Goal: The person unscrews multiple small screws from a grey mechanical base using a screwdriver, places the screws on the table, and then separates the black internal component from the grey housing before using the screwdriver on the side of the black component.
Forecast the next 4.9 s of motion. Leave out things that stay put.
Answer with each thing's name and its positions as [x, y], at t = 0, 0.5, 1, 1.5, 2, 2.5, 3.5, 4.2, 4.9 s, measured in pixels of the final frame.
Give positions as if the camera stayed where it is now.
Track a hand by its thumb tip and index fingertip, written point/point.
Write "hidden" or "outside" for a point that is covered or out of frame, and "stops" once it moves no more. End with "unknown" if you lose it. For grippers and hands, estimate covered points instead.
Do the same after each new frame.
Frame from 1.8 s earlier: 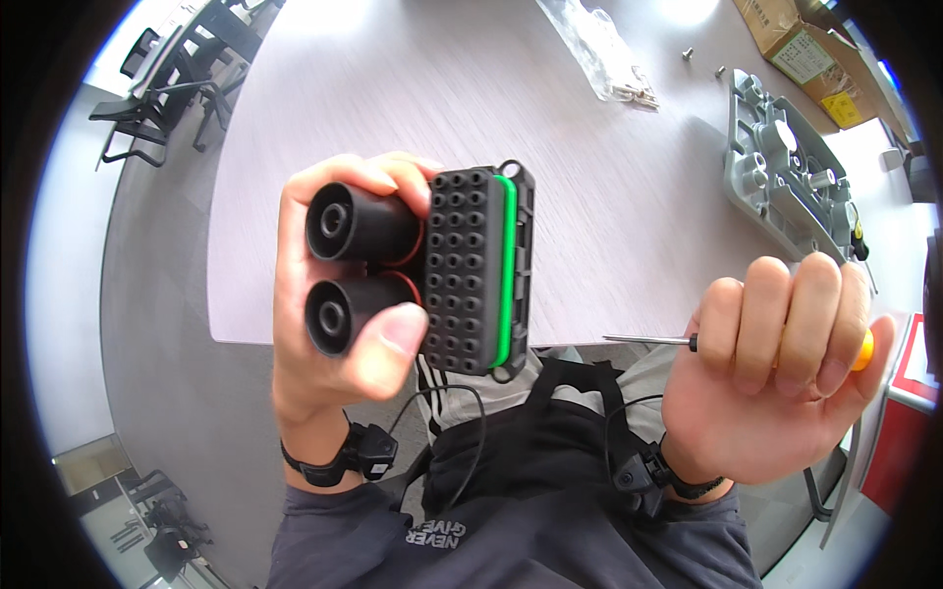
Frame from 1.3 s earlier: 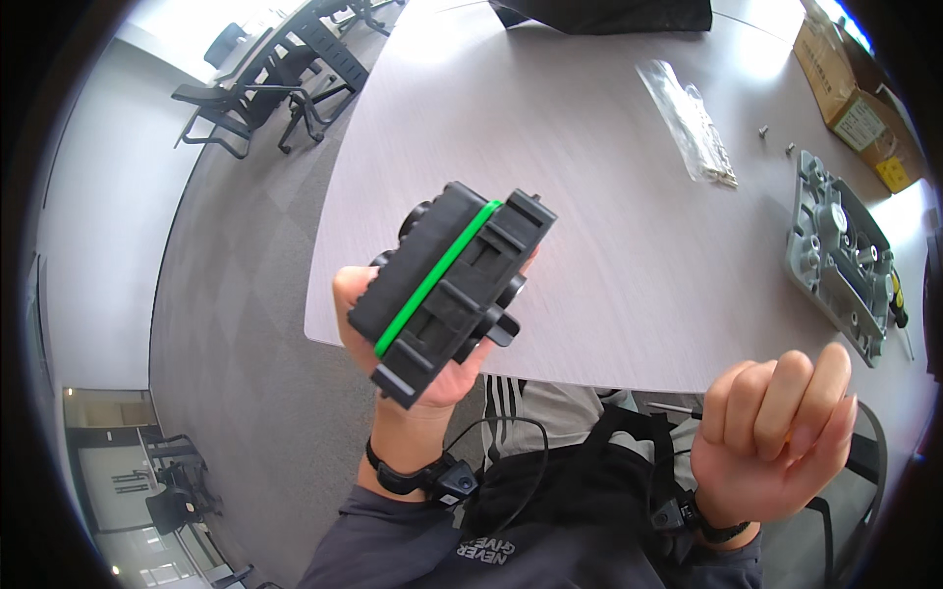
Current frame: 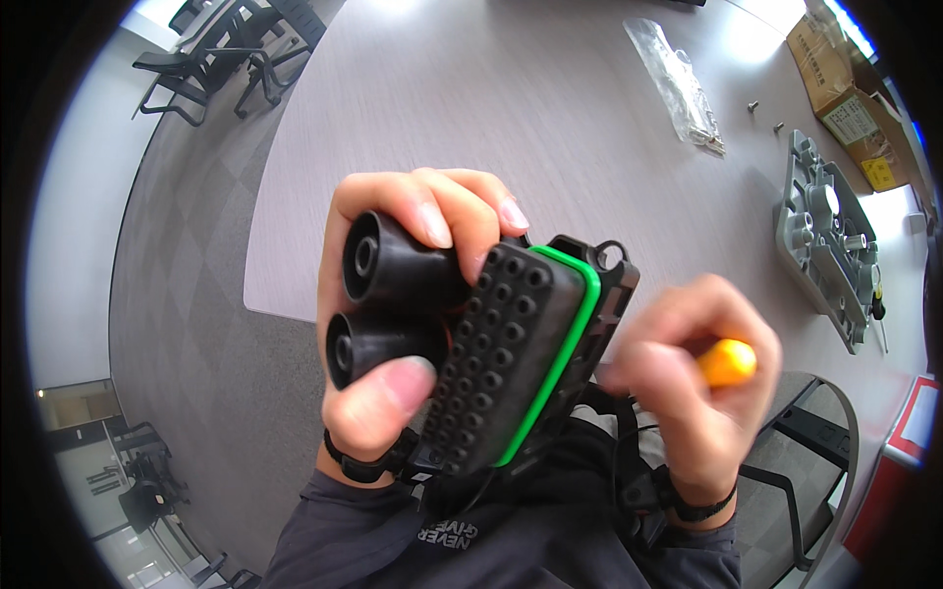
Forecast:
black plastic connector component with green seal: [483, 342] [514, 335] [532, 334] [571, 335] [585, 319] [567, 312] [559, 302] [572, 454] [639, 382]
yellow-handled screwdriver: [722, 364] [728, 410] [689, 386] [681, 339] [693, 337] [694, 331] hidden [719, 443] [733, 448]
left hand: [426, 431]/[424, 232] [479, 391]/[479, 228] [512, 397]/[505, 245] [574, 404]/[568, 263] [582, 392]/[569, 236] [559, 349]/[551, 211] [571, 319]/[568, 223] [473, 580]/[459, 296] [605, 490]/[634, 267]
right hand: [686, 346]/[678, 372] [880, 473]/[799, 507] [837, 428]/[785, 478] [867, 373]/[798, 444] [859, 373]/[787, 425] [857, 361]/[785, 404] [790, 380]/[713, 397] [633, 534]/[646, 321] [612, 468]/[725, 368]

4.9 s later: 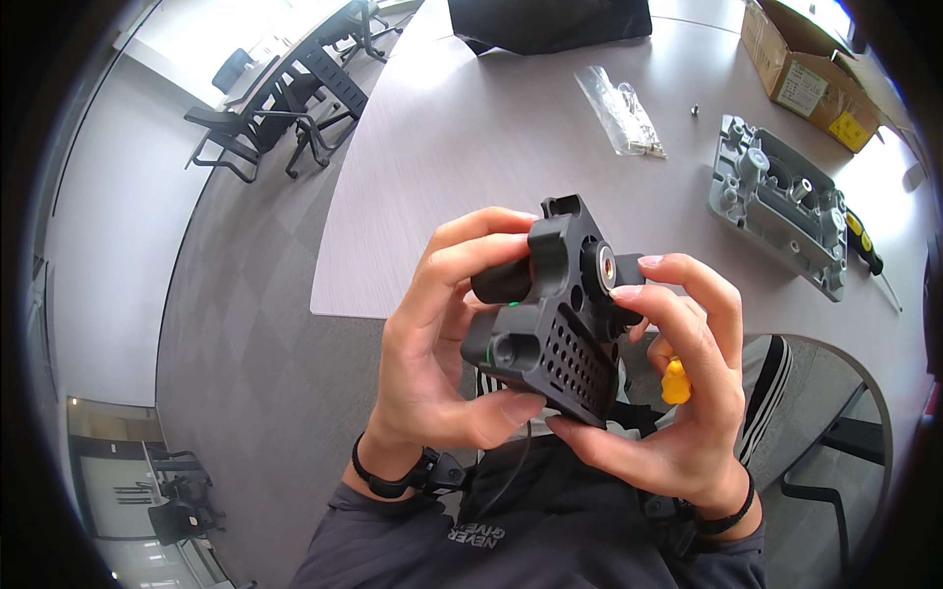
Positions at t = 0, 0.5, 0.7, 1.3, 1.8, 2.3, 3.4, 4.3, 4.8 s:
black plastic connector component with green seal: [557, 312] [543, 317] [538, 315] [515, 359] [521, 375] [544, 326] [519, 262] [528, 284] [532, 276]
yellow-handled screwdriver: [675, 380] [657, 384] [657, 386] [622, 442] [624, 452] [668, 380] [679, 450] [637, 391] [749, 355]
left hand: [547, 406]/[520, 227] [525, 405]/[487, 311] [528, 397]/[485, 311] [512, 335]/[469, 324] [475, 395]/[432, 362] [564, 418]/[454, 329] [363, 340]/[453, 204] [362, 316]/[471, 222] [402, 295]/[534, 219]
right hand: [576, 414]/[624, 294] [570, 407]/[609, 294] [566, 409]/[605, 295] [521, 424]/[549, 377] [514, 396]/[545, 384] [562, 420]/[629, 299] [749, 526]/[699, 440] [684, 467]/[662, 394] [823, 406]/[771, 354]

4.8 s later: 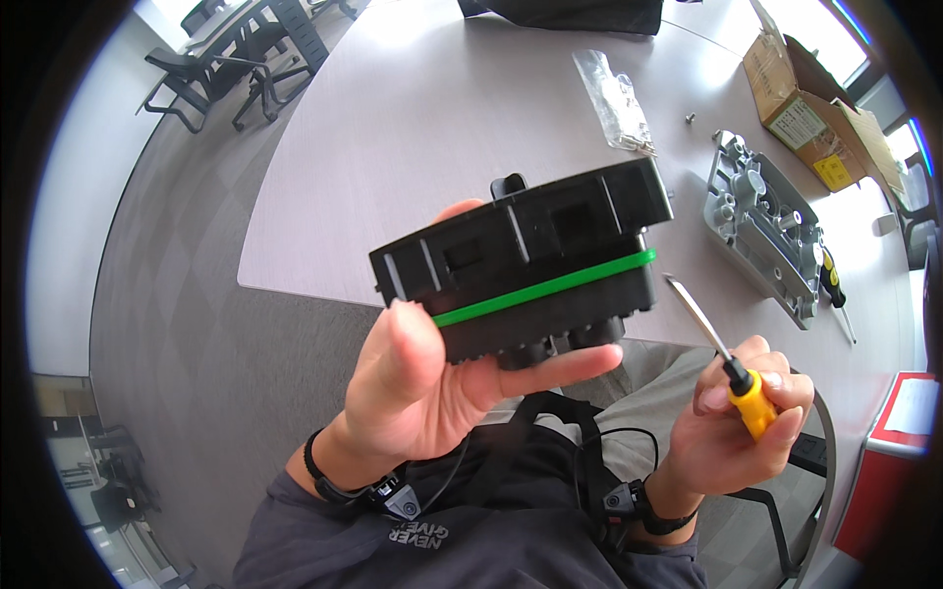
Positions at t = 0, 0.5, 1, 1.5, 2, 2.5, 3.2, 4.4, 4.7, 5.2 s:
black plastic connector component with green seal: [528, 268] [534, 287] [549, 294] [580, 299] [586, 298] [589, 301] [544, 279] [532, 276] [530, 283] [507, 266]
yellow-handled screwdriver: [738, 375] [724, 393] [712, 395] [691, 430] [714, 422] [690, 433] [627, 450] hidden hidden hidden
left hand: [373, 284]/[520, 198] [404, 300]/[536, 221] [501, 361]/[511, 195] [537, 414]/[495, 206] [497, 393]/[508, 204] [507, 389]/[512, 206] [538, 389]/[465, 209] [533, 327]/[505, 180] [525, 329]/[505, 185] [527, 338]/[506, 184]
right hand: [806, 432]/[760, 377] [786, 454]/[746, 400] [787, 435]/[737, 396] [765, 462]/[716, 425] [785, 442]/[738, 420] [770, 466]/[713, 427] [577, 506]/[639, 471] [580, 389]/[569, 374] [577, 408]/[560, 404] [566, 408]/[535, 409]

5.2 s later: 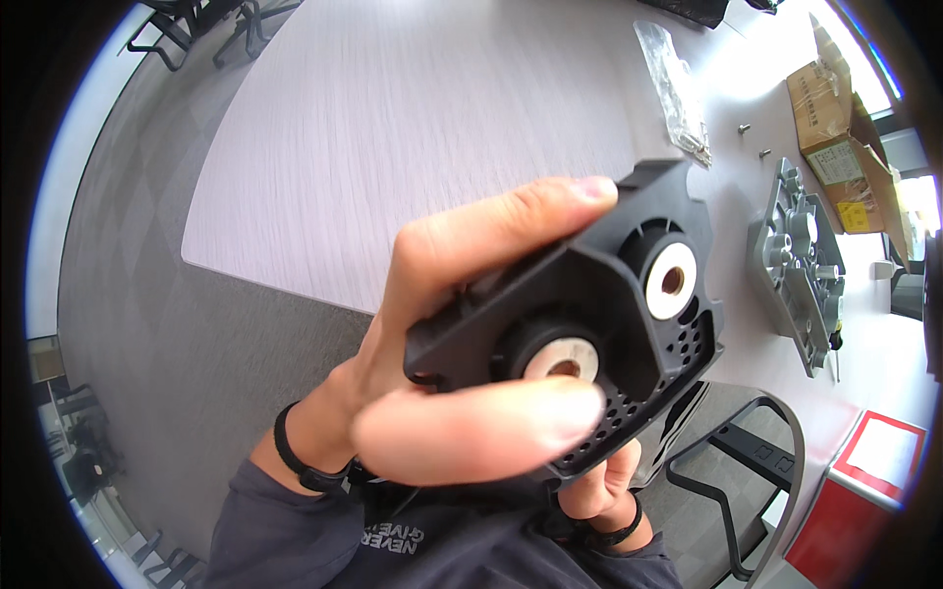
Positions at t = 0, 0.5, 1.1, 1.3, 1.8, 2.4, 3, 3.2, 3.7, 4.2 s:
black plastic connector component with green seal: [589, 321] [597, 335] [588, 351] [584, 352] [566, 350] [563, 358] [615, 297] [613, 296] [611, 317] [606, 340]
yellow-handled screwdriver: hidden hidden hidden hidden hidden hidden [736, 314] [734, 336] [723, 370] [727, 415]
left hand: [585, 406]/[627, 201] [587, 392]/[607, 219] [582, 384]/[575, 238] [596, 381]/[603, 233] [546, 372]/[527, 226] [575, 391]/[550, 226] [625, 460]/[523, 134] [629, 428]/[510, 119] [601, 469]/[513, 118] [601, 491]/[536, 147]
right hand: [577, 440]/[541, 437] [569, 440]/[542, 434] [564, 449]/[533, 451] [543, 463]/[518, 474] [546, 461]/[514, 455] [552, 451]/[520, 446] [688, 438]/[707, 259] [688, 431]/[705, 254] [624, 443]/[702, 291] [610, 468]/[700, 330]

